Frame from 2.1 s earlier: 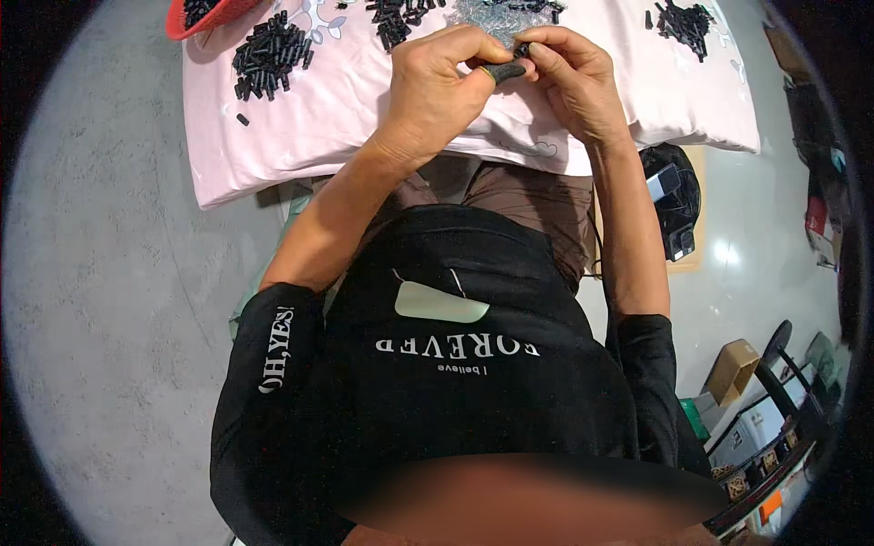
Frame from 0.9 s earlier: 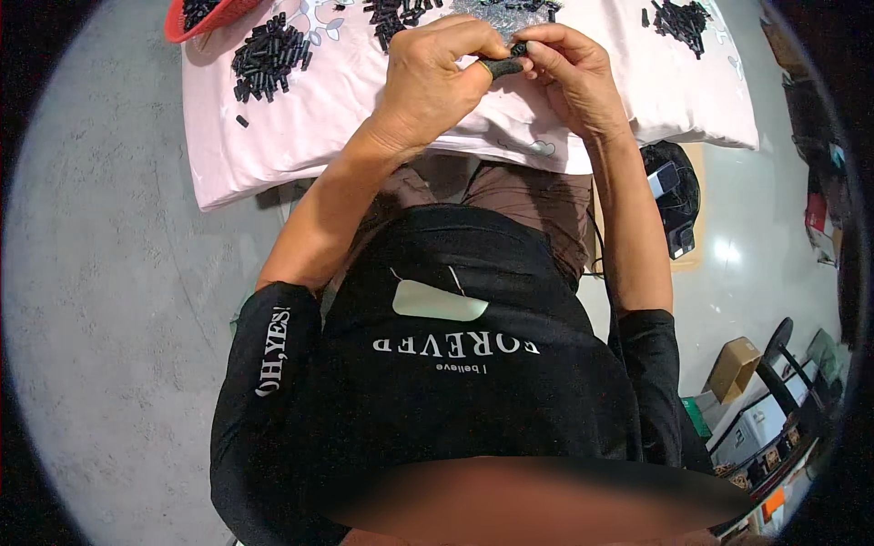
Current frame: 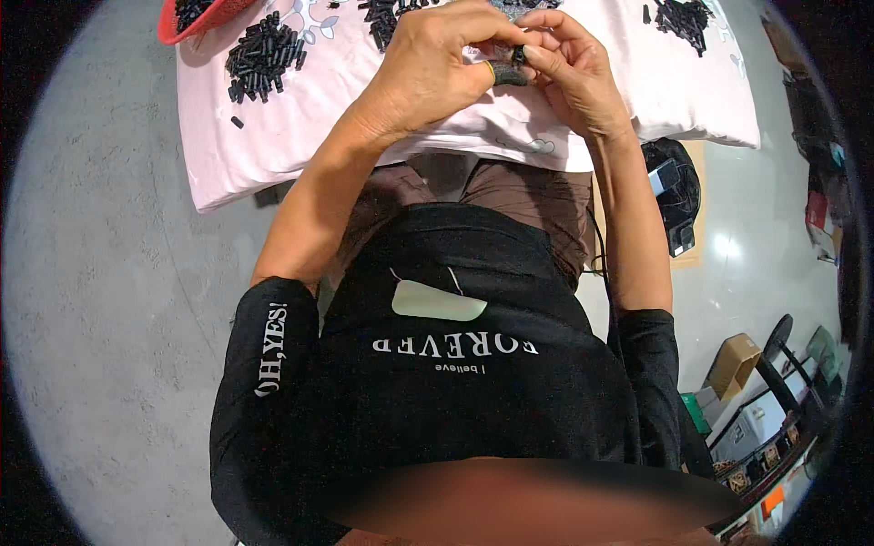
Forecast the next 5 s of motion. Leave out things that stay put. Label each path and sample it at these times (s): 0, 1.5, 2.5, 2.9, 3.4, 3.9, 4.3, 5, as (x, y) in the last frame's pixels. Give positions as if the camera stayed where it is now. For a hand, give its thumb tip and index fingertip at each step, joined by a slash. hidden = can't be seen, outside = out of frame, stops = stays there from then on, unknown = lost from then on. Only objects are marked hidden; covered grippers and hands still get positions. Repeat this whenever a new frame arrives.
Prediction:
small black plastic connector: (518, 56) (304, 26) hidden hidden hidden hidden hidden hidden
left hand: (495, 54)/(537, 36) (303, 37)/(307, 17) outside outside outside outside outside outside
right hand: (530, 45)/(523, 18) (528, 41)/(512, 17) (532, 35)/(512, 22) (540, 32)/(522, 18) stops

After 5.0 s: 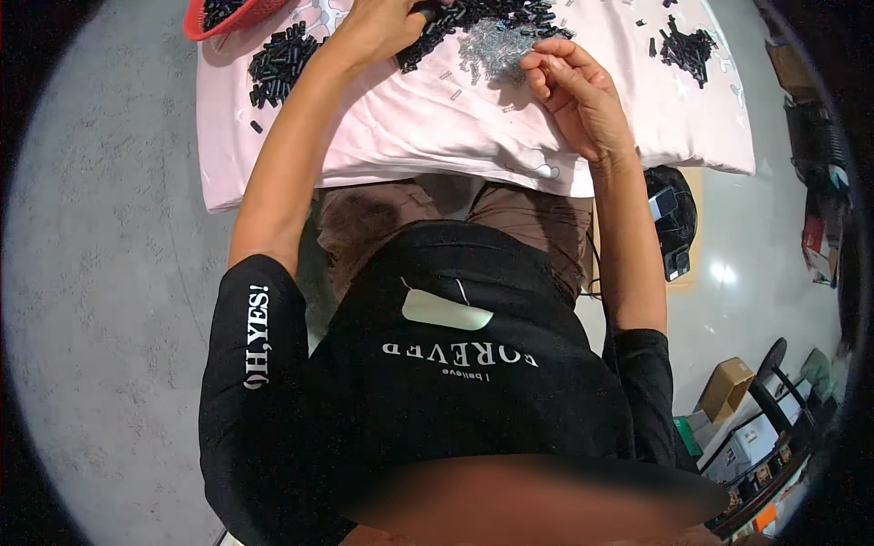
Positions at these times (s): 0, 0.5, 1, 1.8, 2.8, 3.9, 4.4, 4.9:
small black plastic connector: hidden hidden hidden (499, 33) (530, 66) (519, 70) (517, 74) (519, 78)
left hand: (419, 12)/(445, 0) (451, 11)/(466, 6) (456, 19)/(465, 16) (485, 38)/(499, 29) (429, 64)/(450, 52) (442, 78)/(460, 60) (478, 85)/(496, 65) (461, 81)/(478, 65)
right hand: (556, 59)/(539, 47) (554, 58)/(537, 46) (552, 59)/(537, 47) (545, 60)/(531, 45) (544, 69)/(533, 55) (533, 73)/(524, 61) (527, 78)/(517, 66) (527, 79)/(517, 69)

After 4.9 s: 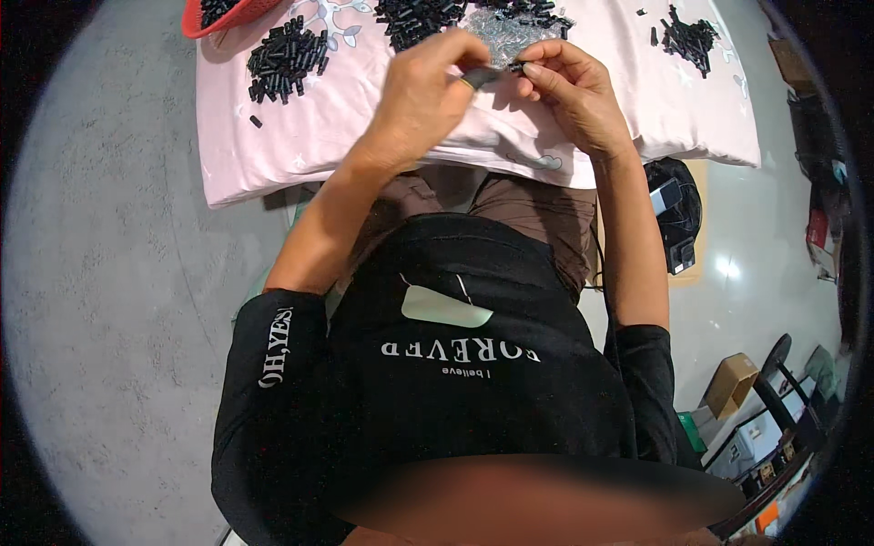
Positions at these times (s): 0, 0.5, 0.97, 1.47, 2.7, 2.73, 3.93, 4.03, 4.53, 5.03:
left hand: (458, 71)/(475, 55) (391, 63)/(410, 49) (368, 58)/(385, 42) (386, 68)/(404, 53) (485, 80)/(504, 61) (487, 80)/(505, 62) (482, 79)/(507, 65) (483, 79)/(507, 65) (522, 85)/(519, 68) (493, 79)/(541, 52)
right hand: (526, 68)/(516, 58) (532, 67)/(521, 57) (531, 66)/(521, 55) (534, 66)/(523, 53) (534, 63)/(524, 54) (534, 63)/(524, 54) (535, 69)/(525, 59) (534, 69)/(523, 58) (538, 66)/(526, 55) (541, 66)/(529, 46)

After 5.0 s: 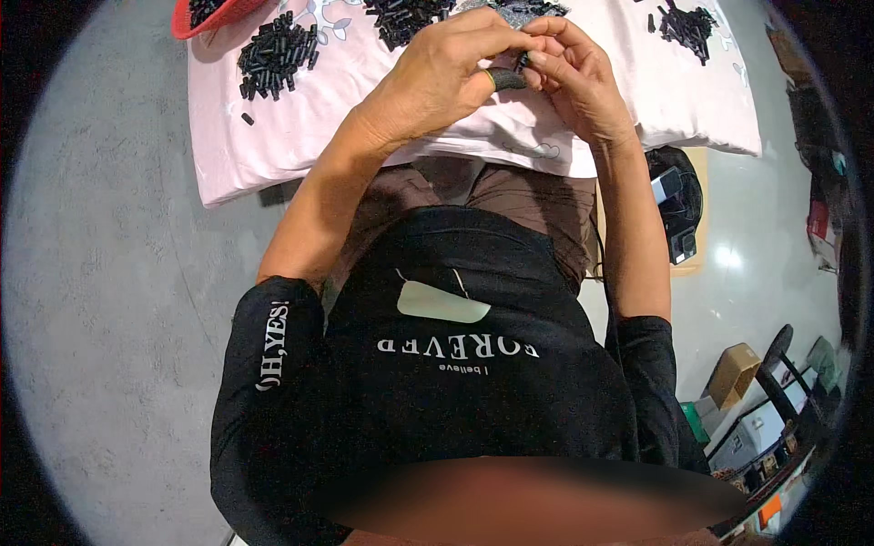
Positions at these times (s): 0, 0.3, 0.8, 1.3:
small black plastic connector: (522, 59) (523, 61) (528, 65) (310, 30)
left hand: (486, 67)/(534, 38) (488, 65)/(539, 42) (494, 74)/(538, 51) (299, 47)/(306, 19)

